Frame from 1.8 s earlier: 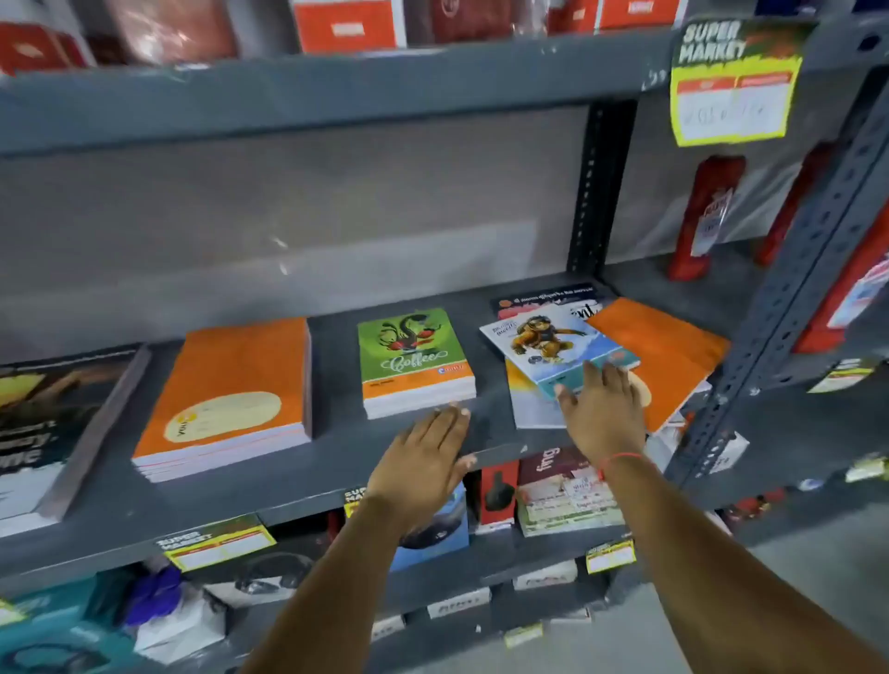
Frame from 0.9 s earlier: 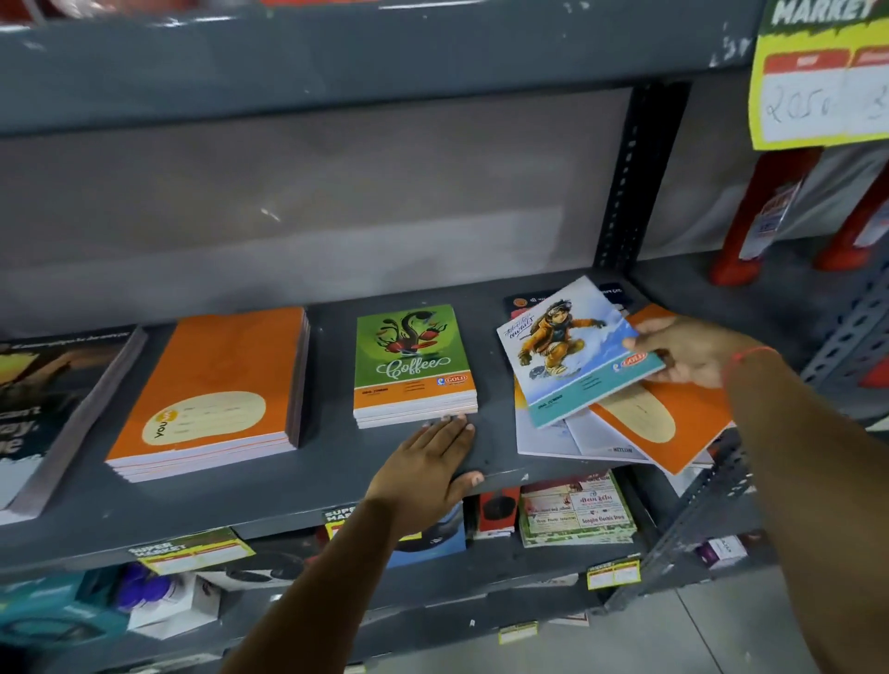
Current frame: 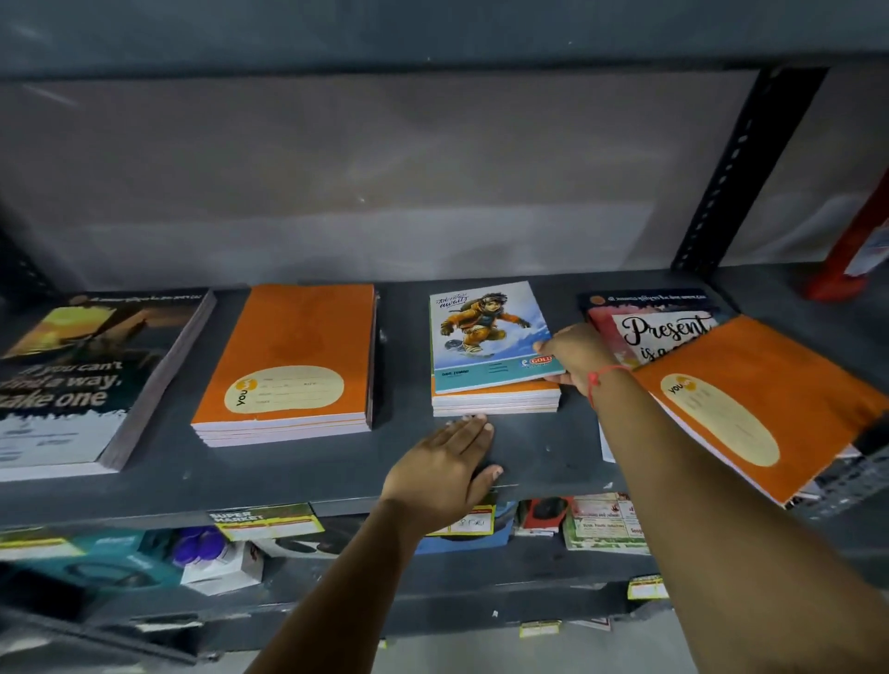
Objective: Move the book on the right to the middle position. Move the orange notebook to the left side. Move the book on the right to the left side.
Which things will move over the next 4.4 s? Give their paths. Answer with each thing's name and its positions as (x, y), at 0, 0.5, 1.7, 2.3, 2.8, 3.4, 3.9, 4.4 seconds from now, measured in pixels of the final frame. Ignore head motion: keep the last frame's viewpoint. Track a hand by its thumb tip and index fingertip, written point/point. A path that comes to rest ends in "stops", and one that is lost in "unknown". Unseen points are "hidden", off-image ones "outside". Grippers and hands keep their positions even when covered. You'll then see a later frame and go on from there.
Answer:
orange notebook: (757, 400) (757, 400) (752, 398) (756, 362) (587, 282) (287, 341) (294, 354) (288, 356)
left hand: (497, 464)/(491, 412) (497, 464)/(493, 414) (667, 386)/(641, 369) (684, 339)/(671, 330) (496, 294)/(485, 297) (203, 380)/(179, 396) (174, 374)/(178, 382) (527, 368)/(537, 375)
right hand: (529, 345)/(538, 344) (565, 353)/(565, 363) (790, 451)/(807, 447) unknown

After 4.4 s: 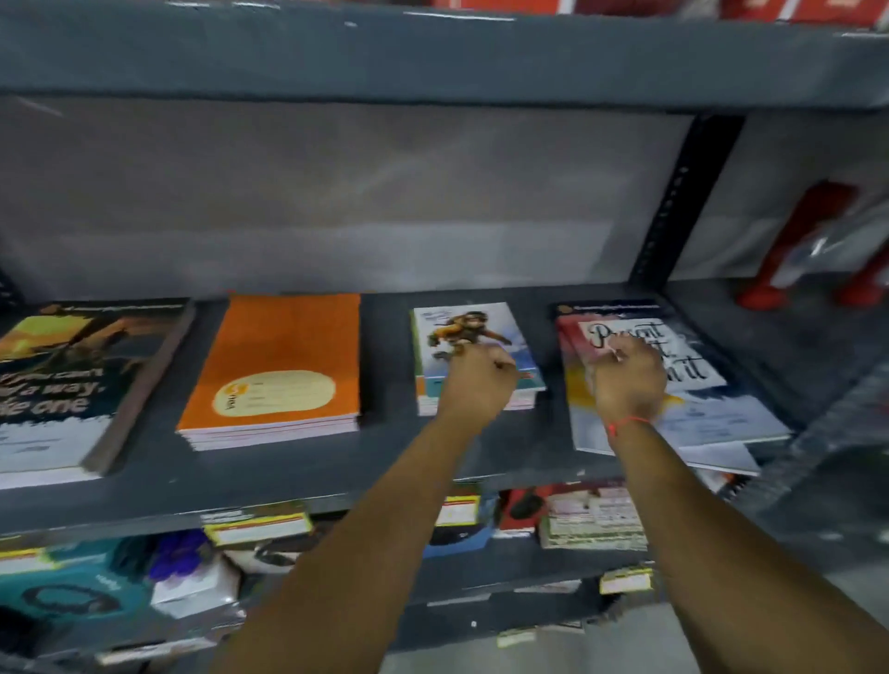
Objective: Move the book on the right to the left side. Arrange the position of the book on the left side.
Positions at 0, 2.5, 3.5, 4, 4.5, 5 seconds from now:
"Present is a gift" notebook: (664, 372) (94, 386) (106, 356) stops
"Present is a gift" notebook: (590, 417) (590, 417) (590, 417) (645, 381) (674, 370) (468, 316)
left hand: (505, 365)/(514, 373) outside (355, 331)/(370, 326) (597, 409)/(577, 397) (605, 394)/(582, 384) (384, 337)/(387, 347)
right hand: (615, 354)/(612, 341) (84, 430)/(99, 429) (475, 326)/(466, 321) (723, 437)/(725, 440) (751, 409)/(749, 408) (549, 350)/(561, 341)

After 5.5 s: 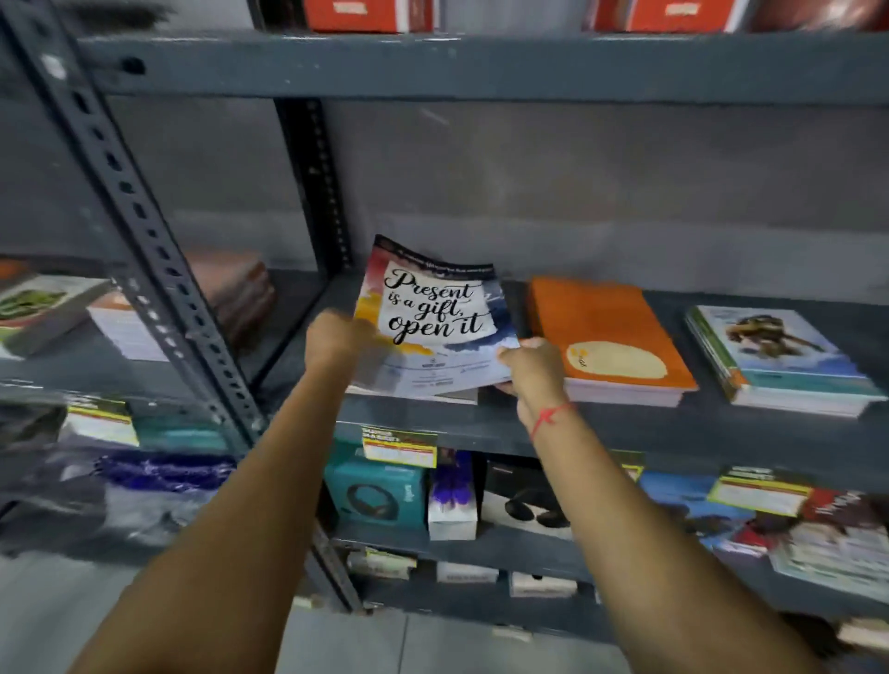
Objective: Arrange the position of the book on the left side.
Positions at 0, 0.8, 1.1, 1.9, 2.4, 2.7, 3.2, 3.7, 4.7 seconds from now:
"Present is a gift" notebook: (432, 317) (404, 336) (410, 339) (411, 334) (413, 329) (415, 327) stops
stack of large notebooks: (424, 395) (424, 395) (413, 355) (416, 349) (417, 344) stops
left hand: (356, 330)/(357, 334) (321, 364)/(324, 350) (341, 377)/(332, 352) (345, 386)/(332, 351) (347, 379)/(331, 352) (345, 380)/(333, 353) (344, 373)/(333, 352) stops
right hand: (495, 353)/(500, 350) (471, 394)/(495, 361) (454, 415)/(483, 358) (463, 408)/(488, 363) (464, 400)/(486, 365) (462, 395)/(485, 360) (458, 389)/(472, 361) (464, 389)/(484, 356) (463, 395)/(482, 358)

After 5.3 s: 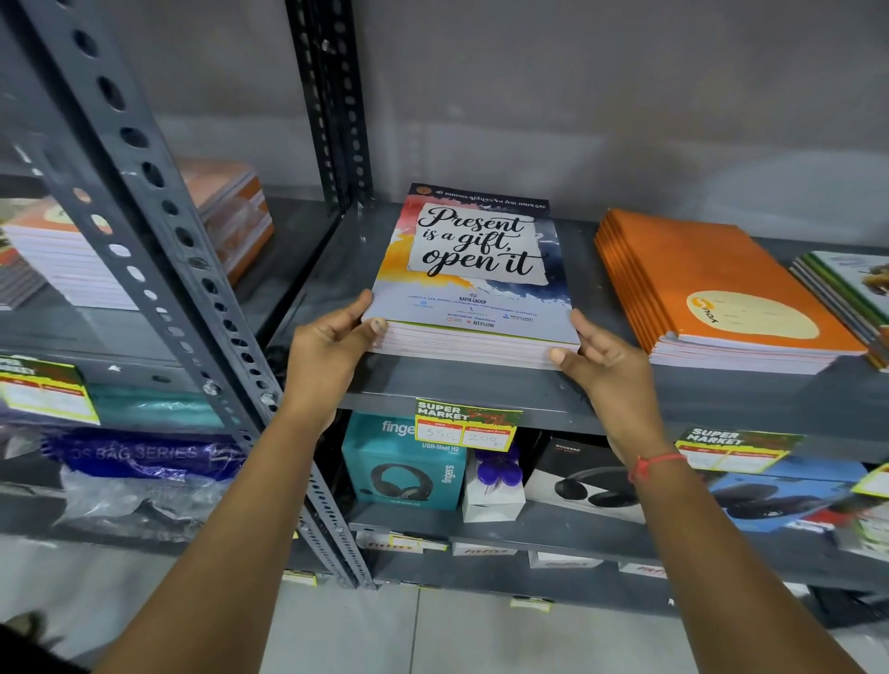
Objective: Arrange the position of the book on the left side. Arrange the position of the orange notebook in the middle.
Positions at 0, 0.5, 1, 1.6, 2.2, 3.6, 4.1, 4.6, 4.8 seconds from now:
"Present is a gift" notebook: (476, 261) (474, 261) (447, 262) stops
stack of large notebooks: (475, 283) (471, 284) (437, 284) stops
left hand: (379, 322)/(370, 294) (374, 304)/(347, 273) (708, 347)/(659, 298) (677, 338)/(642, 303) (676, 337)/(644, 303) (678, 349)/(639, 290) (693, 345)/(645, 289) (683, 335)/(644, 293) (683, 341)/(644, 291)
right hand: (548, 354)/(568, 310) (558, 356)/(570, 320) (820, 367)/(843, 315) (800, 356)/(800, 316) (815, 351)/(815, 314) (794, 359)/(816, 312) (797, 361)/(818, 309) (796, 350)/(816, 311) (793, 355)/(815, 311)

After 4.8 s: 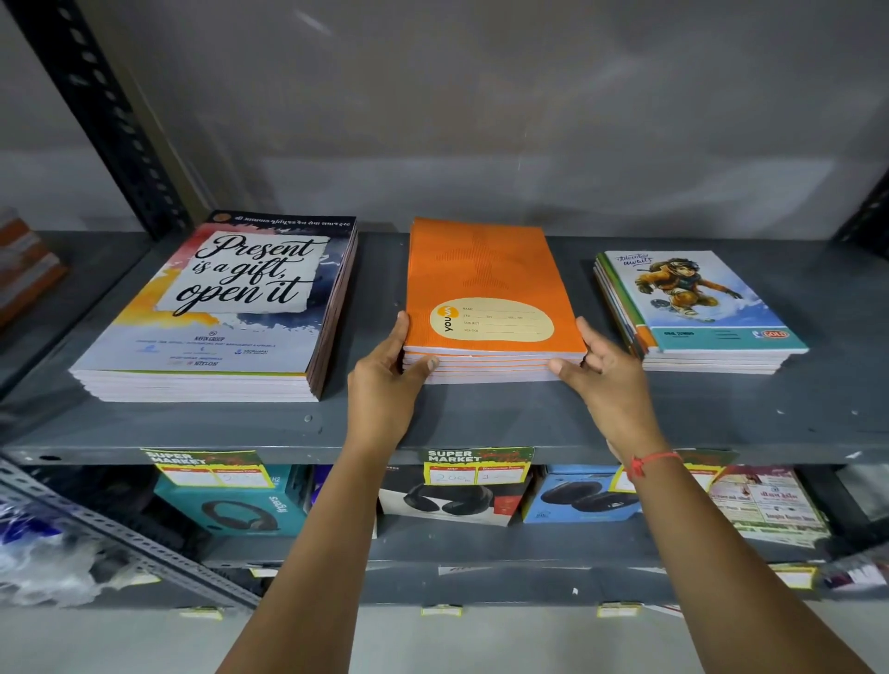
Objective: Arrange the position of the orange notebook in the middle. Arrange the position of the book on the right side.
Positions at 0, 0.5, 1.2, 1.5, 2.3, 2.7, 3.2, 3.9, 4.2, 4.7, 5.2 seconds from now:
left hand: (430, 360)/(399, 312) (427, 350)/(401, 315) (427, 356)/(401, 318) (500, 354)/(470, 301) (660, 347)/(630, 312) (657, 346)/(636, 312) (653, 347)/(633, 315) (655, 349)/(634, 319) (655, 348)/(631, 318) (648, 282)/(710, 310) (647, 285)/(684, 306)
right hand: (549, 363)/(578, 315) (556, 354)/(577, 316) (556, 356)/(578, 317) (613, 369)/(614, 342) (764, 355)/(759, 314) (769, 354)/(765, 314) (773, 354)/(767, 319) (774, 352)/(768, 318) (771, 355)/(766, 320) (808, 308)/(776, 331) (797, 305)/(730, 316)

